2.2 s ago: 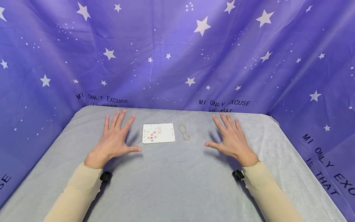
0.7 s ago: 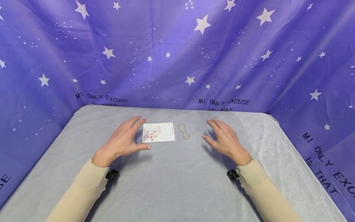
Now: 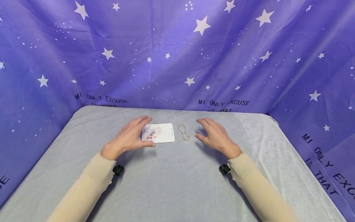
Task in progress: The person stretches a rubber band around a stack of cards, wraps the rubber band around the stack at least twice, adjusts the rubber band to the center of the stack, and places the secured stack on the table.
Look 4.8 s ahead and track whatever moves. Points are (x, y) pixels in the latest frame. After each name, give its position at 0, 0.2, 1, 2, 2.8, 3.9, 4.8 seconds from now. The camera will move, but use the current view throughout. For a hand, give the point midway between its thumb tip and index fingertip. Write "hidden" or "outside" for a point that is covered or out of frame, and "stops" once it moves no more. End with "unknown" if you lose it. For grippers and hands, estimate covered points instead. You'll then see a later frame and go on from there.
right hand: (199, 128) (196, 127) (188, 124) (183, 125) (182, 126) (184, 128) (186, 130)

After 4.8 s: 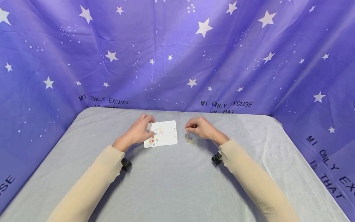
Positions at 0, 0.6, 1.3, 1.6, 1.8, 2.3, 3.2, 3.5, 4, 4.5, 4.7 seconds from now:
left hand: (156, 128) (156, 127) (158, 129) (157, 130) (157, 131) (158, 131) (159, 132) (160, 133) stops

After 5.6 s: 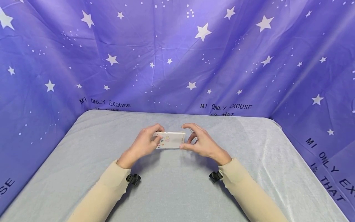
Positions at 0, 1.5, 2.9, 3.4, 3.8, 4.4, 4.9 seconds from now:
stack of white illustrated cards: (169, 141) (170, 143) (171, 132) (168, 129) (166, 127) (162, 123) (160, 121)
tan rubber band: (183, 138) (182, 139) (181, 132) (180, 130) (178, 129) (173, 128) (171, 124)
left hand: (165, 137) (167, 140) (163, 130) (160, 127) (157, 124) (153, 121) (151, 120)
right hand: (184, 137) (182, 138) (185, 136) (185, 137) (188, 138) (184, 137) (192, 126)

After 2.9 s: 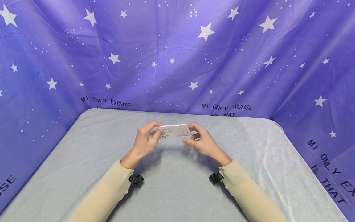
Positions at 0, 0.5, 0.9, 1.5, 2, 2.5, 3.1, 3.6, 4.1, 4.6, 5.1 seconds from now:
stack of white illustrated cards: (172, 131) (170, 128) (168, 126) (164, 123) (162, 121) (164, 122) (177, 133) (179, 137) (174, 133) (180, 140) (179, 141)
tan rubber band: (183, 131) (181, 130) (179, 128) (175, 127) (173, 124) (176, 126) (185, 136) (189, 140) (183, 137) (189, 144) (188, 144)
left hand: (165, 130) (162, 127) (159, 123) (155, 120) (153, 119) (154, 121) (165, 131) (169, 135) (165, 132) (170, 137) (171, 138)
right hand: (186, 136) (187, 137) (189, 138) (186, 137) (194, 126) (191, 128) (190, 132) (191, 133) (192, 133) (190, 134) (189, 136)

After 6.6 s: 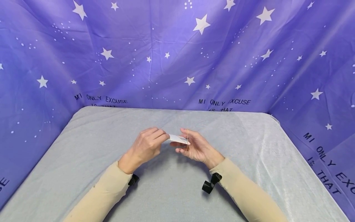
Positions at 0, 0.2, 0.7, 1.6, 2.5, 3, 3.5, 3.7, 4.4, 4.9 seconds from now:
stack of white illustrated cards: (174, 138) (174, 138) (172, 137) (167, 130) (165, 127) (164, 125) (164, 124) (165, 125) (170, 126) (173, 129)
tan rubber band: (186, 141) (186, 142) (185, 141) (180, 131) (177, 124) (175, 120) (175, 119) (176, 119) (178, 119) (180, 120)
left hand: (166, 138) (167, 138) (165, 137) (161, 131) (159, 126) (157, 125) (156, 124) (157, 125) (159, 126) (164, 131)
right hand: (179, 135) (180, 135) (181, 134) (193, 122) (197, 120) (193, 122) (191, 124) (190, 125) (191, 124) (194, 123)

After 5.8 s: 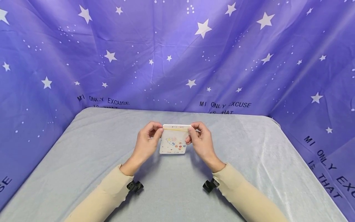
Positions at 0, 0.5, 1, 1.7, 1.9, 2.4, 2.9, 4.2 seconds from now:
tan rubber band: (176, 130) (175, 133) (176, 132) (175, 134) (175, 133) (175, 134) (175, 135) (176, 138)
left hand: (164, 129) (164, 131) (164, 134) (164, 134) (164, 134) (164, 134) (165, 137) (165, 143)
right hand: (191, 128) (189, 130) (189, 132) (188, 137) (189, 134) (189, 134) (190, 138) (190, 143)

